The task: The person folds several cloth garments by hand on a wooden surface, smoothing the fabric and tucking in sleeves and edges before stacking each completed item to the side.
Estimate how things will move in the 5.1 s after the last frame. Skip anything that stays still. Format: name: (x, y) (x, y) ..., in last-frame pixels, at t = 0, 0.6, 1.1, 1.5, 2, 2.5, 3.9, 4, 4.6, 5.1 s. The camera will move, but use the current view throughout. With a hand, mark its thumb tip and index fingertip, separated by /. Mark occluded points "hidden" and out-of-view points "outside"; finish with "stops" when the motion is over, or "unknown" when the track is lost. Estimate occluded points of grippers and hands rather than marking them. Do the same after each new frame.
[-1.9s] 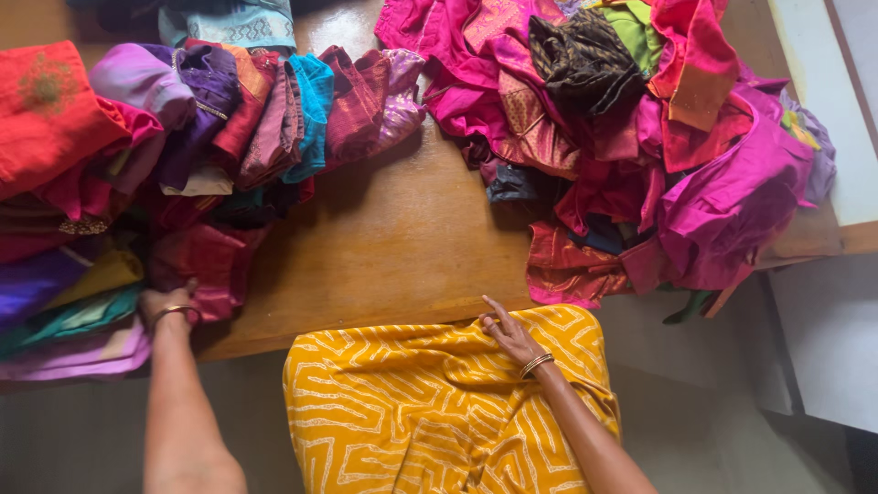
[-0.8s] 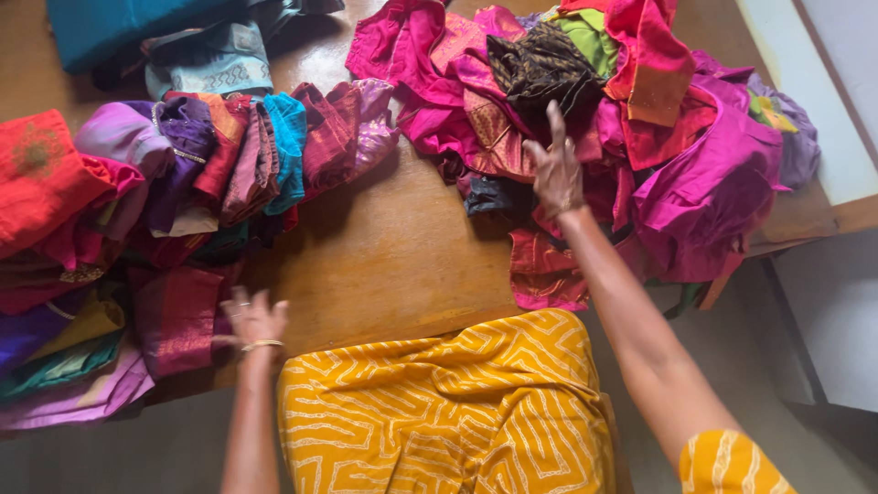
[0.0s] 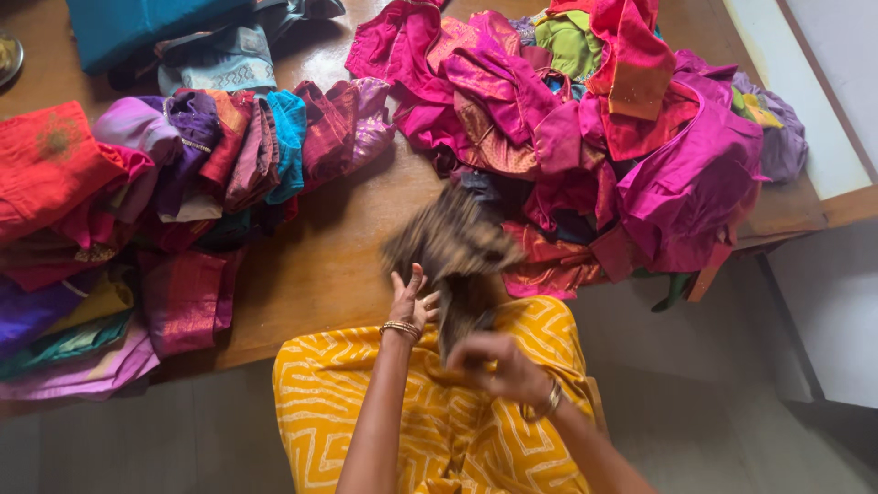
dark brown and gold patterned blouse: (453, 254) (462, 328) (416, 334) (466, 315) (455, 308) (456, 313) (482, 309) (481, 315) (473, 320) (450, 309)
left hand: (415, 270)/(393, 274) (346, 289)/(334, 291) (333, 278)/(345, 288) (342, 339)/(345, 295) (263, 340)/(282, 295) (454, 300)/(396, 236) (394, 296)/(398, 287) (372, 293)/(378, 286) (402, 314)/(395, 296) (383, 294)/(392, 281)
right hand: (468, 369)/(453, 363) (634, 353)/(634, 341) (476, 346)/(472, 305) (509, 299)/(519, 275) (555, 249)/(552, 248) (447, 271)/(443, 234) (571, 245)/(548, 237) (582, 254)/(587, 235) (566, 301)/(565, 288) (538, 306)/(548, 306)

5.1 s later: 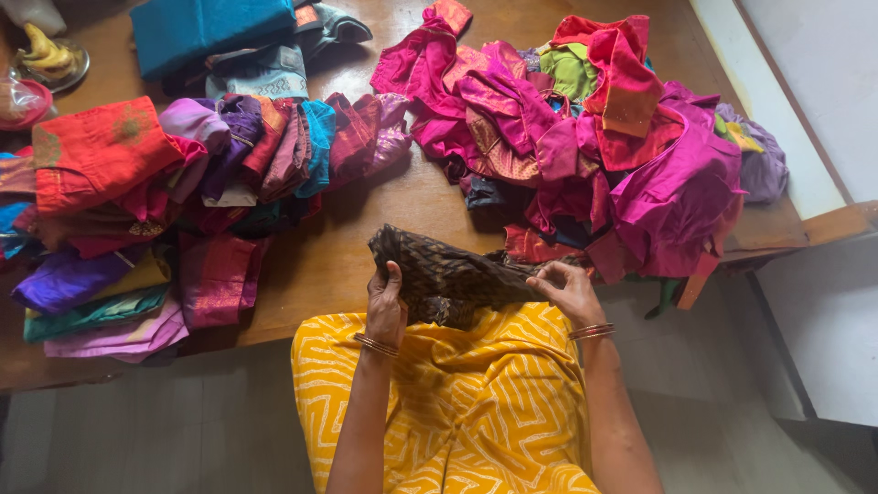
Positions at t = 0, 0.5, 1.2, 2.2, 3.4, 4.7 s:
dark brown and gold patterned blouse: (450, 277) (441, 269) (445, 260) (460, 256) (460, 255) (508, 212)
left hand: (393, 260)/(402, 251) (364, 248)/(379, 244) (357, 244)/(374, 236) (361, 237)/(351, 225) (391, 258)/(375, 223) (473, 276)/(468, 280)
right hand: (528, 282)/(538, 283) (564, 244)/(533, 242) (535, 254)/(544, 257) (565, 239)/(554, 224) (574, 217)/(596, 209) (512, 143)/(510, 131)

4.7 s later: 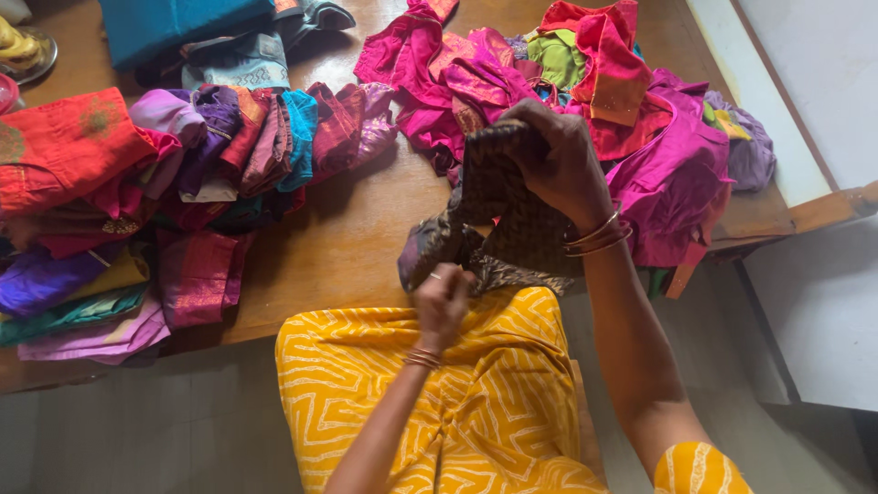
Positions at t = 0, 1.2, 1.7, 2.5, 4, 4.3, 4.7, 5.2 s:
dark brown and gold patterned blouse: (501, 213) (444, 248) (450, 243) (431, 263) (434, 271) (435, 274) (433, 273) (428, 298)
left hand: (465, 276)/(460, 280) (393, 212)/(393, 185) (345, 251)/(359, 227) (337, 243)/(325, 250) (311, 245)/(306, 245) (318, 242)/(317, 241) (321, 250)/(323, 245) (425, 290)/(392, 233)
right hand: (505, 143)/(502, 131) (446, 230)/(443, 184) (517, 183)/(518, 167) (525, 235)/(528, 219) (548, 210)/(545, 219) (533, 215)/(537, 223) (523, 220)/(525, 226) (436, 270)/(434, 266)

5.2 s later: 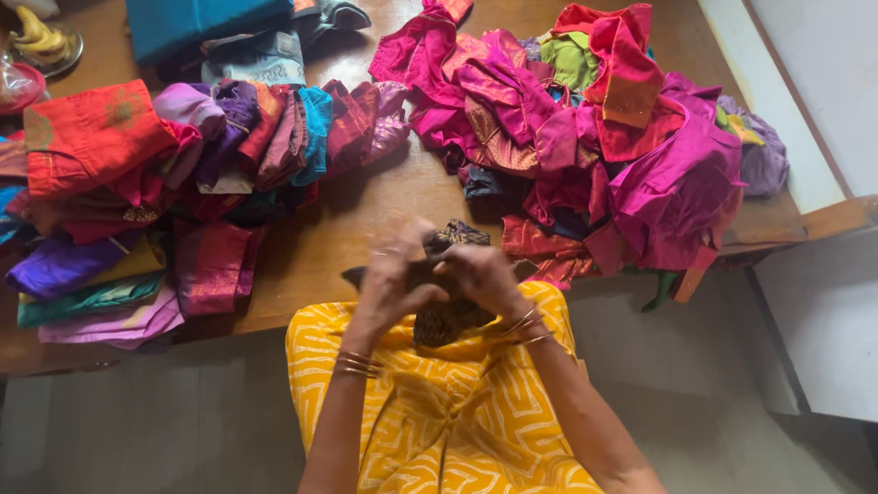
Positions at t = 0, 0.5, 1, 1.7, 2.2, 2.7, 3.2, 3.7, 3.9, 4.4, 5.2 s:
dark brown and gold patterned blouse: (439, 288) (415, 281) (404, 276) (434, 254) (484, 278) (455, 274) (465, 262) (467, 234) (467, 242) (440, 285) (443, 262)
left hand: (436, 280)/(406, 223) (293, 287)/(296, 267) (267, 287)/(277, 265) (337, 244)/(334, 221) (482, 249)/(469, 226) (443, 229)/(438, 208) (438, 237)/(434, 196) (447, 237)/(458, 214) (437, 230)/(441, 217) (452, 228)/(448, 211) (425, 193)/(410, 195)
right hand: (448, 262)/(445, 257) (495, 265)/(494, 257) (438, 350)/(412, 324) (520, 196)/(510, 189) (495, 202)/(490, 188) (508, 260)/(509, 242) (495, 220)/(497, 216) (496, 200)/(500, 194) (518, 185)/(523, 180) (485, 247)/(481, 227) (446, 305)/(464, 272)

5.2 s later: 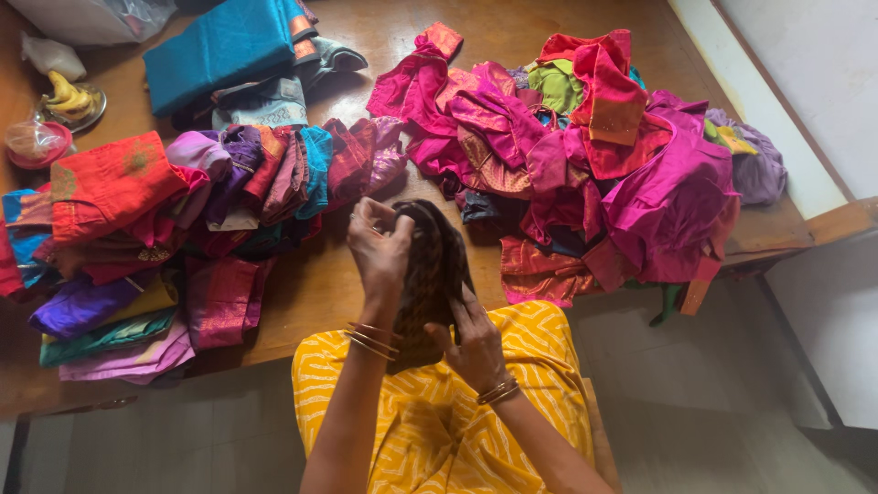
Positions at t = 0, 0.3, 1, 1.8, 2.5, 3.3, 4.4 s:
dark brown and gold patterned blouse: (428, 281) (447, 256) (428, 323) (448, 334) (448, 335) (454, 260) (429, 279)
left hand: (406, 216)/(392, 219) (425, 227)/(412, 228) (393, 329)/(390, 294) (452, 268)/(463, 264) (458, 278)/(467, 272) (396, 277)/(386, 250) (403, 343)/(400, 325)
right hand: (434, 323)/(450, 290) (444, 303)/(476, 264) (505, 277)/(502, 262) (475, 284)/(484, 244) (470, 288)/(471, 234) (524, 189)/(528, 174) (452, 236)/(438, 225)

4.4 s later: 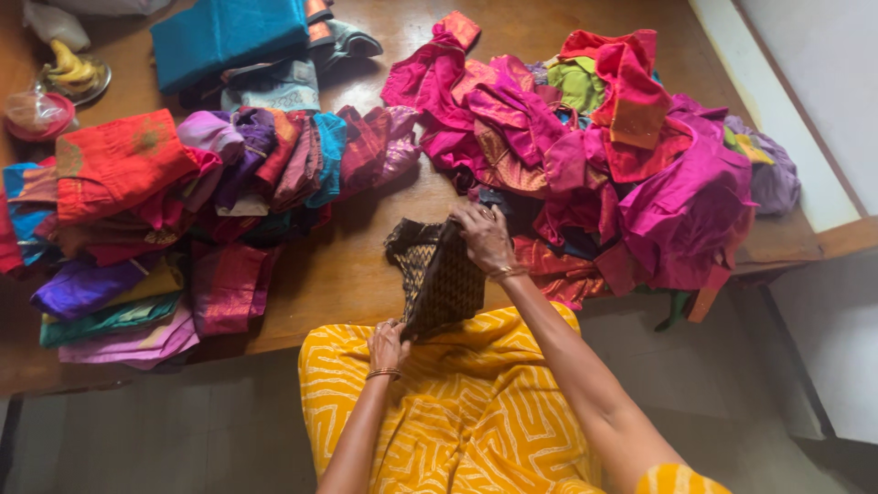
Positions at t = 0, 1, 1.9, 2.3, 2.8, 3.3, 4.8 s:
dark brown and gold patterned blouse: (439, 277) (437, 274) (428, 274) (421, 274) (415, 280) (424, 301) (228, 288)
left hand: (409, 340)/(406, 322) (412, 342)/(404, 335) (413, 331)/(410, 333) (393, 289)/(392, 288) (421, 299)/(418, 300) (424, 311)/(424, 302) (251, 279)/(223, 261)
right hand: (466, 235)/(452, 223) (468, 262)/(479, 252) (429, 306)/(427, 284) (439, 313)/(435, 291) (435, 280)/(431, 285) (420, 296)/(416, 276) (508, 283)/(516, 259)

